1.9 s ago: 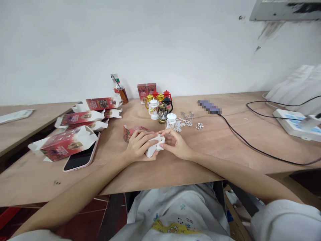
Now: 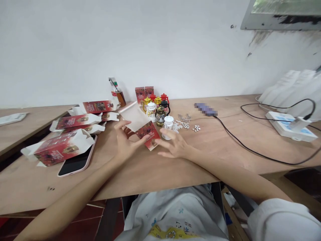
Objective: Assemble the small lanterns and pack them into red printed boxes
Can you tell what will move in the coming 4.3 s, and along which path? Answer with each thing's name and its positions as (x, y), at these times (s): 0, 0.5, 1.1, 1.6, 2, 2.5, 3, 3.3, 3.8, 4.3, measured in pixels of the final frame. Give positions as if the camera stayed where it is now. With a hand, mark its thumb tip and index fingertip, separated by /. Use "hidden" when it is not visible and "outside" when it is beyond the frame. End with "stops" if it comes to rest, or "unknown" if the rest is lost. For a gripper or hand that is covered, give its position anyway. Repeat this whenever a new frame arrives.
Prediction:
red printed box: (144, 133) (156, 135) (156, 135) (156, 136) (158, 138) (157, 137) (156, 139) (153, 138) (153, 135) (166, 64)
white mini lantern: (169, 126) (170, 126) (176, 124) (154, 110) (157, 117) (156, 128) hidden hidden hidden hidden
left hand: (149, 136)/(133, 123) (155, 146)/(146, 128) (156, 147)/(147, 127) (158, 147)/(149, 127) (158, 147)/(151, 126) (158, 148)/(146, 124) (155, 149)/(152, 127) (155, 148)/(149, 124) (157, 146)/(142, 121) (160, 150)/(156, 136)
right hand: (157, 151)/(153, 141) (167, 130)/(172, 112) (175, 122)/(176, 110) (151, 100)/(156, 97) (152, 122)/(158, 109) (157, 119)/(162, 125) (161, 121)/(164, 97) (157, 126)/(149, 119) (158, 138)/(148, 126) (170, 64)/(173, 54)

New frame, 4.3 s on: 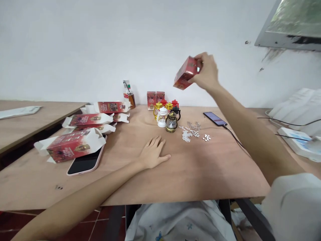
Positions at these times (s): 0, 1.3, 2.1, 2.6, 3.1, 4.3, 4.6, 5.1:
red printed box: (187, 73) (171, 96) stops
bronze mini lantern: (172, 122) (172, 122) (178, 124) (170, 137) (169, 143) stops
left hand: (170, 156)/(166, 142) (171, 152)/(173, 147) (176, 124)/(176, 124) (170, 145)/(166, 135) (171, 149)/(171, 136) stops
right hand: (189, 73)/(192, 64) (197, 120)/(194, 119) (201, 136)/(197, 134) (199, 136)/(197, 137) (198, 136)/(198, 136) (179, 147)/(177, 146) (200, 127)/(198, 127) (200, 134)/(199, 135)

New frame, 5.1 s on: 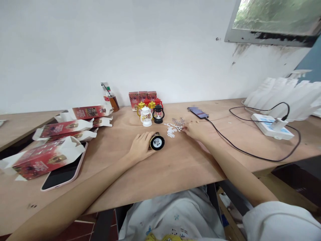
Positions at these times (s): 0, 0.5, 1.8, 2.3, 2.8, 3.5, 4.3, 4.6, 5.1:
right hand: (184, 129)/(184, 130) (183, 131)/(184, 132) (171, 132)/(169, 132) (180, 131)/(180, 133) (176, 128)/(173, 129) (163, 140)/(162, 140) (162, 141)/(164, 136) (167, 135)/(169, 131) (160, 143)/(162, 138)

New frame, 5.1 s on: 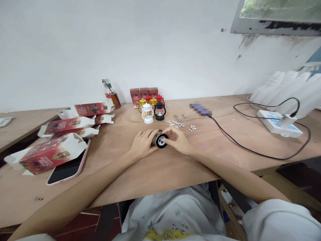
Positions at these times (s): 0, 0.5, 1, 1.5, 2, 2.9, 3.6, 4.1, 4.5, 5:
right hand: (161, 140)/(163, 135) (177, 130)/(174, 129) (175, 130)/(175, 132) (168, 138)/(163, 138) (167, 139)/(163, 140) (169, 139)/(160, 140) (163, 145)/(163, 136) (164, 146)/(165, 138) stops

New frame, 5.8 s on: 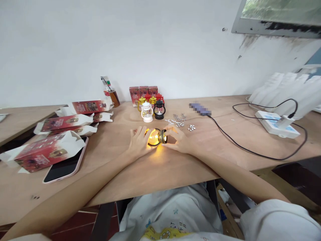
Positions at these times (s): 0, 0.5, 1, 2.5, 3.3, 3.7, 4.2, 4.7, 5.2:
bronze mini lantern: (156, 137) (169, 115) (162, 122) (167, 131) (150, 138) (149, 135) (150, 137) (149, 137) (151, 139)
left hand: (156, 142)/(153, 130) (152, 136)/(147, 124) (152, 138)/(154, 132) (158, 145)/(157, 138) (154, 139)/(151, 132) (156, 138)/(149, 130) (158, 139)/(151, 131) (155, 139)/(150, 132) (155, 140)/(151, 134)
right hand: (163, 145)/(164, 138) (176, 122)/(180, 119) (170, 130)/(176, 120) (163, 143)/(161, 135) (174, 119)/(172, 118) (178, 121)/(179, 123) (173, 122)/(175, 121) (162, 126)/(163, 130) (161, 131)/(168, 134)

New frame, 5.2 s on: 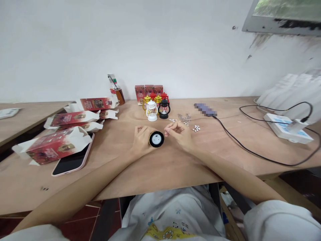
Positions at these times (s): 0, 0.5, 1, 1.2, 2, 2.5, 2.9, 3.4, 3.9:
right hand: (166, 130)/(173, 133) (160, 138)/(162, 134) (161, 135)/(165, 136) (162, 135)/(164, 136) (164, 137)/(164, 139) (161, 139)/(163, 140) stops

